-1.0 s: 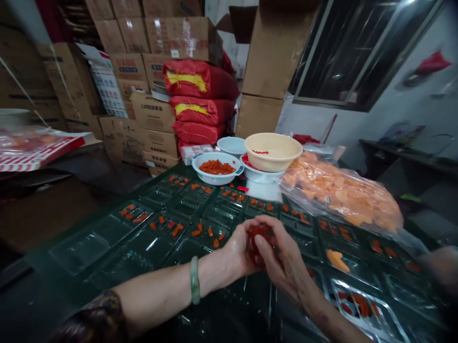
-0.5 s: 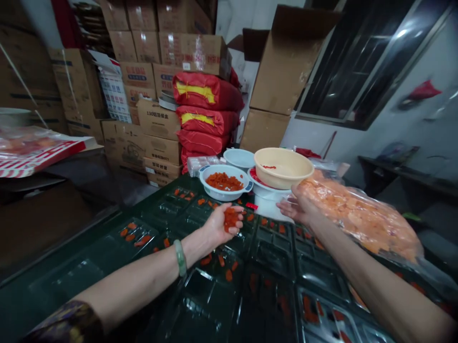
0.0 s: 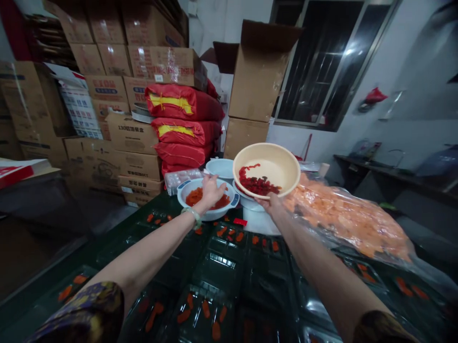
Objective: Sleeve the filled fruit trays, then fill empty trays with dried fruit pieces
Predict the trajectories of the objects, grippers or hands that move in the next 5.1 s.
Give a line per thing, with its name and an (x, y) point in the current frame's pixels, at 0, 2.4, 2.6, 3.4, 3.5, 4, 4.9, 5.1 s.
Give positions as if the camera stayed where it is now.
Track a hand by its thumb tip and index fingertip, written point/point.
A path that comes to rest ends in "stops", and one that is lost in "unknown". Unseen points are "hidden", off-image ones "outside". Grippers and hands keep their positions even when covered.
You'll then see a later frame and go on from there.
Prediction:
cream plastic basin: (266, 171) (214, 183) stops

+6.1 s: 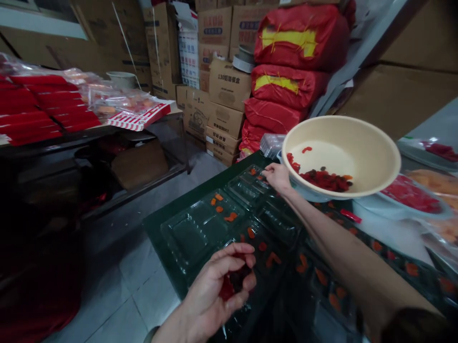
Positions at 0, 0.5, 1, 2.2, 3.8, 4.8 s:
handful of red and dark dried fruit: (233, 282) (207, 251) (190, 248) outside (259, 232) (212, 235)
left hand: (242, 257)/(246, 245) (206, 229)/(205, 224) (191, 222)/(197, 223) (247, 279)/(264, 305) (279, 207)/(272, 217) (229, 213)/(227, 219)
right hand: (264, 172)/(264, 171) (215, 242)/(212, 257) (225, 204)/(227, 200) (280, 317)/(257, 330) unknown

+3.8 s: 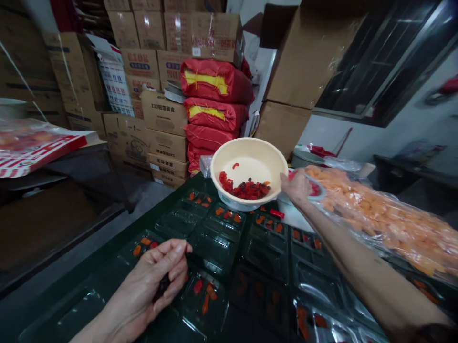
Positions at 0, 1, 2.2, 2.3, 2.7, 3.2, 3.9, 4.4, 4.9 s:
handful of red and dark dried fruit: (164, 284) (87, 325) outside outside outside outside outside outside hidden
left hand: (186, 243)/(188, 253) (122, 275)/(124, 284) outside outside outside outside outside outside outside

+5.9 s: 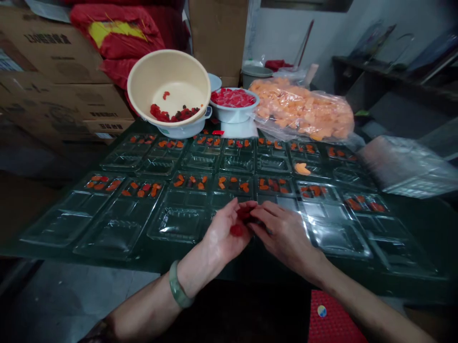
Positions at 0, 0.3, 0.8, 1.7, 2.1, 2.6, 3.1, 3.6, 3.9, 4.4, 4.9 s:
handful of red and dark dried fruit: (240, 222) (243, 221) (227, 206) (255, 191) (264, 186) (277, 174) (292, 182) (296, 179) (301, 198) (296, 199) (281, 189)
left hand: (236, 200)/(251, 203) (242, 206)/(252, 205) (232, 187)/(237, 199) (253, 173)/(267, 179) (273, 177)/(274, 177) (277, 162)/(285, 167) (293, 174)/(300, 171) (284, 162)/(302, 168) (304, 184)/(315, 186) (296, 197)/(299, 192) (285, 180)/(286, 185)
right hand: (251, 222)/(247, 221) (261, 217)/(259, 221) (278, 137)/(279, 142) (267, 178)/(264, 182) (309, 142)/(308, 145) (296, 163)/(291, 159) (342, 155)/(340, 156) (318, 167)/(314, 165) (313, 201)/(305, 203) (369, 199)/(369, 195) (360, 226)/(359, 213)

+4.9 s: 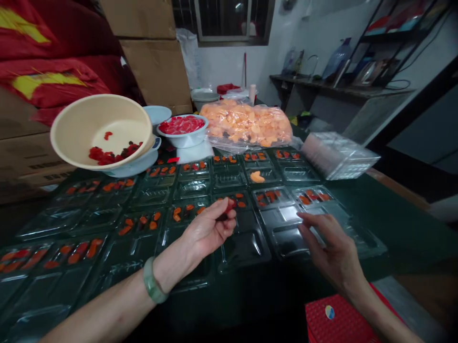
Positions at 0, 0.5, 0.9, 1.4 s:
handful of red and dark dried fruit: (226, 210) (228, 217) (220, 226) (234, 231)
left hand: (228, 200)/(230, 205) (219, 199)/(237, 204) (216, 212)/(229, 216) (226, 209)/(247, 216)
right hand: (301, 228)/(297, 216) (232, 231)/(228, 226) (235, 232)/(228, 235) (241, 239)/(235, 241)

